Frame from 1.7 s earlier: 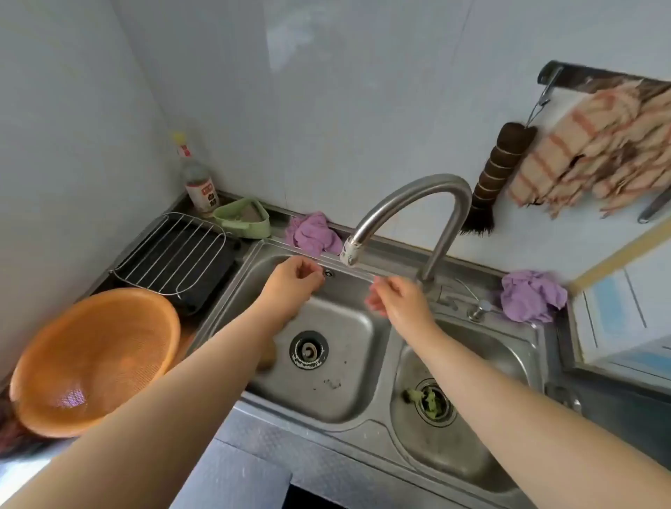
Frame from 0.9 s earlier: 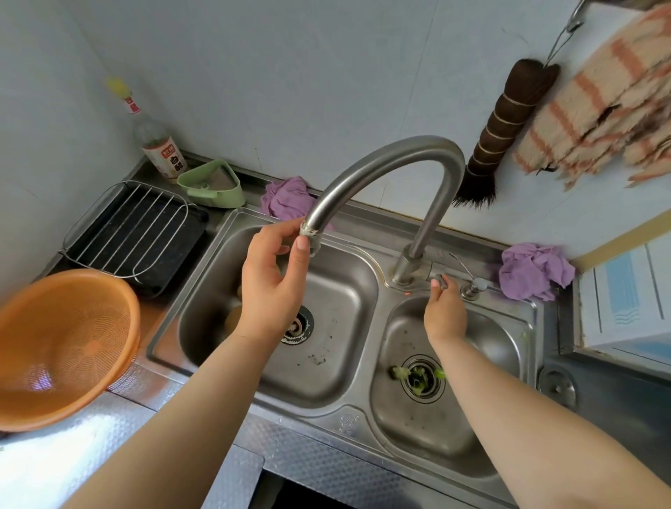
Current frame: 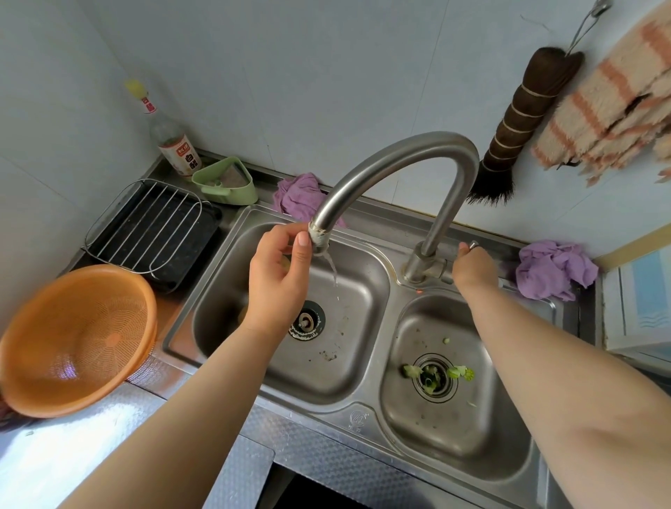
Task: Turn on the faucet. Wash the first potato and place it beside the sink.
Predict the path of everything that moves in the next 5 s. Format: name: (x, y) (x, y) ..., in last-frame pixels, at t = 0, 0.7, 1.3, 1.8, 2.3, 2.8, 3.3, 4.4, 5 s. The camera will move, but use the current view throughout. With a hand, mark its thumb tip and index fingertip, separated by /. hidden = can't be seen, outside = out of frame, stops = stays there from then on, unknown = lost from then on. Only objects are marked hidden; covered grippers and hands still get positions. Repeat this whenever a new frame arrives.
large yellow potato: (243, 315) (243, 315) (259, 316) (320, 289) (324, 296) (320, 302) (309, 311) (308, 304) (314, 308)
left hand: (304, 229)/(316, 233) (251, 311)/(230, 296) (275, 309)/(253, 308) (317, 290)/(313, 272) (308, 287)/(309, 281) (304, 293)/(310, 283) (286, 286)/(301, 289) (296, 280)/(306, 281) (294, 285)/(313, 286)
right hand: (464, 240)/(460, 260) (350, 312)/(340, 303) (347, 327)/(339, 324) (317, 284)/(331, 270) (323, 283)/(332, 272) (316, 284)/(325, 282) (319, 292)/(316, 290) (302, 295)/(301, 281) (306, 296)/(313, 285)

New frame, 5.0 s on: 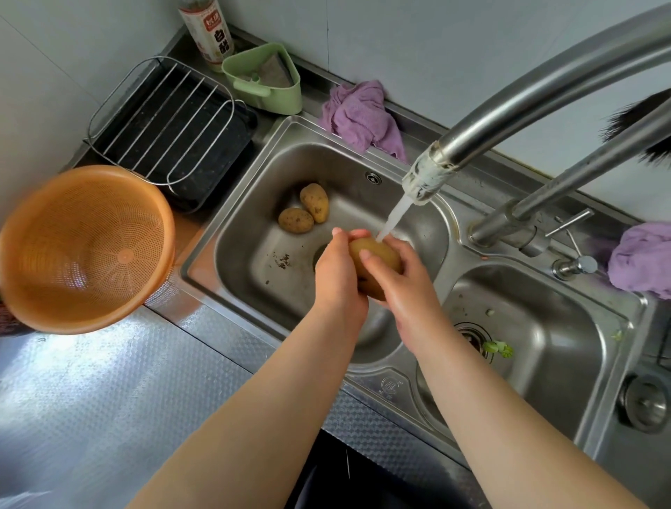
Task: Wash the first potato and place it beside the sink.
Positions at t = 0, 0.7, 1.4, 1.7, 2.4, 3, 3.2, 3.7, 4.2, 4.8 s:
large yellow potato: (373, 267) (373, 261) (379, 258) (374, 262) (376, 255) (368, 252) (369, 248) (363, 243) (387, 245) (387, 255)
left hand: (345, 230)/(371, 237) (355, 230)/(362, 225) (358, 236)/(377, 231) (369, 228)/(378, 240) (359, 228)/(382, 244) (356, 232)/(396, 250) (357, 229)/(399, 247) (353, 231)/(392, 243) (371, 235)/(379, 212) (370, 235)/(379, 218)
right hand: (362, 249)/(372, 236) (378, 233)/(377, 229) (371, 227)/(377, 214) (381, 224)/(366, 210) (377, 232)/(372, 215) (390, 223)/(380, 205) (369, 241)/(377, 209) (384, 217)/(381, 205) (394, 219)/(396, 205) (376, 226)/(378, 207)

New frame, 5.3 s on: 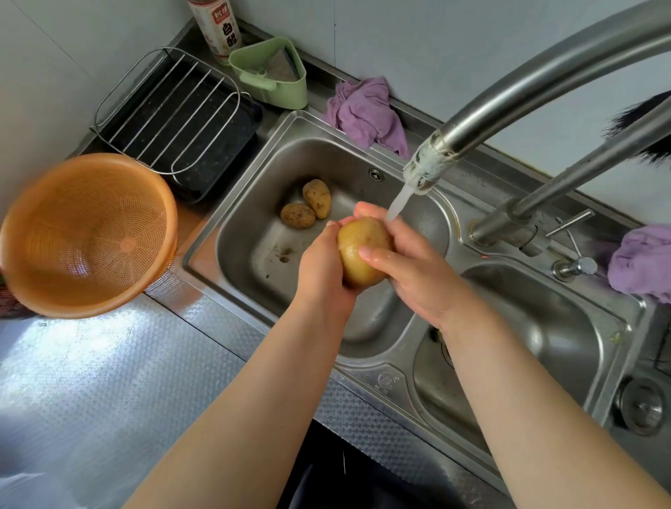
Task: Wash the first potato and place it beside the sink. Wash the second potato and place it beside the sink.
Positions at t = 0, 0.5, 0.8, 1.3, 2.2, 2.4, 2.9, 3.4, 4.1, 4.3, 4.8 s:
large yellow potato: (365, 252) (378, 242) (380, 243) (396, 244) (396, 233) (395, 236) (378, 230) (361, 245) (208, 322) (213, 325) (212, 327)
left hand: (342, 219)/(359, 221) (387, 212)/(371, 209) (365, 213)/(372, 209) (385, 246)/(375, 200) (396, 209)/(394, 202) (357, 199)/(383, 205) (391, 230)/(382, 188) (374, 266)/(346, 219) (222, 342)/(201, 295) (239, 349)/(213, 295) (305, 228)/(299, 200)
right hand: (360, 246)/(351, 210) (394, 204)/(374, 203) (383, 221)/(374, 205) (410, 214)/(389, 225) (417, 204)/(373, 214) (391, 217)/(395, 216) (417, 210)/(367, 236) (395, 234)/(372, 260) (331, 272)/(323, 271) (334, 271)/(329, 269) (378, 264)/(373, 263)

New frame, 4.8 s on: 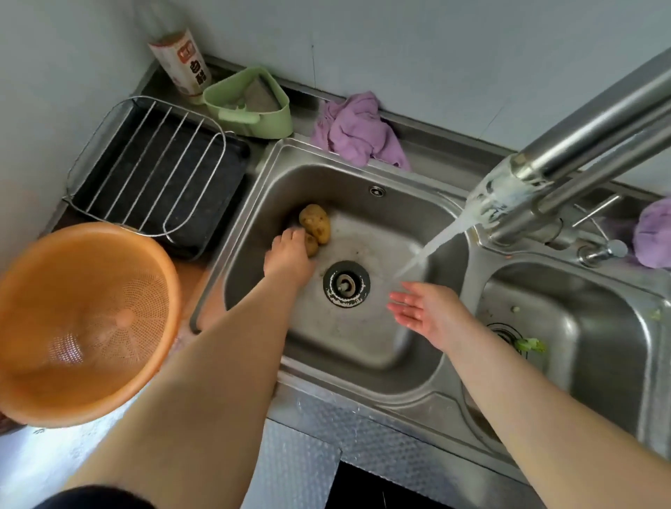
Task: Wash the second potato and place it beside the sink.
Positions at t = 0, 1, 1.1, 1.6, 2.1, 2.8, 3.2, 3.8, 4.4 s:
thin metal faucet lever: (594, 211) (594, 211) (594, 211) (594, 211) (594, 211) (594, 211) (607, 205) (609, 211) (612, 215)
small spotted potato: (302, 244) (385, 282) (393, 282) (395, 285) (391, 282) (405, 281) (420, 259) (425, 251) (425, 248)
left hand: (314, 260)/(301, 231) (384, 255)/(392, 268) (375, 262)/(401, 270) (402, 270)/(397, 266) (402, 267)/(397, 260) (395, 254)/(405, 259) (413, 238)/(426, 231) (416, 228)/(433, 219) (416, 223)/(433, 218)
right hand: (404, 286)/(397, 286) (403, 264)/(396, 244) (390, 279)/(395, 244) (402, 256)/(397, 246) (405, 255)/(394, 242) (431, 246)/(425, 239) (595, 186)/(593, 200) (593, 205)/(588, 213) (585, 208)/(592, 218)

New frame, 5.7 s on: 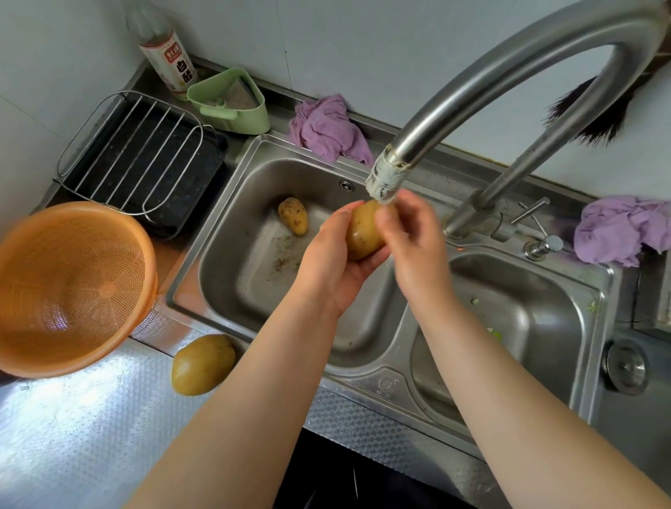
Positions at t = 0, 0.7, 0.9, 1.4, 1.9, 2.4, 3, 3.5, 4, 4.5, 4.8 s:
small spotted potato: (366, 230) (380, 224) (380, 224) (382, 224) (368, 217) (375, 219) (356, 232) (364, 221) (354, 206) (353, 213) (356, 213)
left hand: (355, 210)/(369, 207) (368, 201)/(378, 199) (368, 200)/(377, 199) (370, 212)/(393, 200) (340, 194)/(376, 199) (337, 180)/(371, 202) (323, 187)/(360, 200) (331, 177)/(367, 189) (347, 165)/(353, 164) (339, 174)/(347, 164) (339, 172)/(350, 163)
right hand: (383, 212)/(392, 195) (543, 194)/(528, 203) (543, 193)/(527, 204) (374, 218)/(375, 189) (355, 225)/(364, 197) (372, 218)/(375, 199) (382, 208)/(368, 216) (354, 224)/(370, 203) (365, 202)/(358, 191) (367, 213)/(360, 199) (375, 199)/(370, 206)

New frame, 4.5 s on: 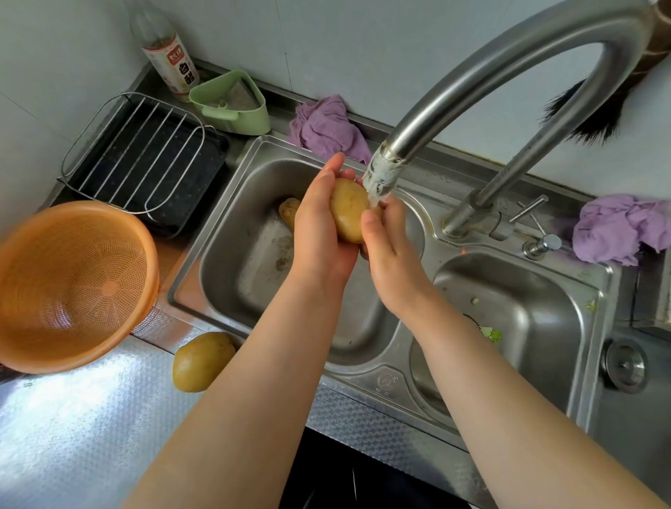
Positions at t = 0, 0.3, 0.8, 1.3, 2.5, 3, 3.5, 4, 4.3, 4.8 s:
small spotted potato: (351, 210) (355, 210) (360, 209) (375, 217) (366, 215) (366, 210) (359, 213) (349, 215) (371, 220) (318, 257)
left hand: (338, 171)/(346, 162) (338, 169)/(349, 161) (326, 160)/(360, 170) (375, 201)/(377, 181) (328, 179)/(359, 182) (346, 179)/(348, 186) (348, 185)/(351, 188) (314, 203)/(346, 198) (343, 198)/(370, 180) (308, 211)/(319, 235)
right hand: (364, 209)/(358, 196) (374, 196)/(368, 203) (364, 208)/(363, 202) (391, 215)/(382, 201) (370, 223)/(379, 200) (359, 205)/(361, 203) (390, 193)/(357, 215) (353, 225)/(358, 190) (394, 207)/(367, 230) (343, 232)/(321, 285)

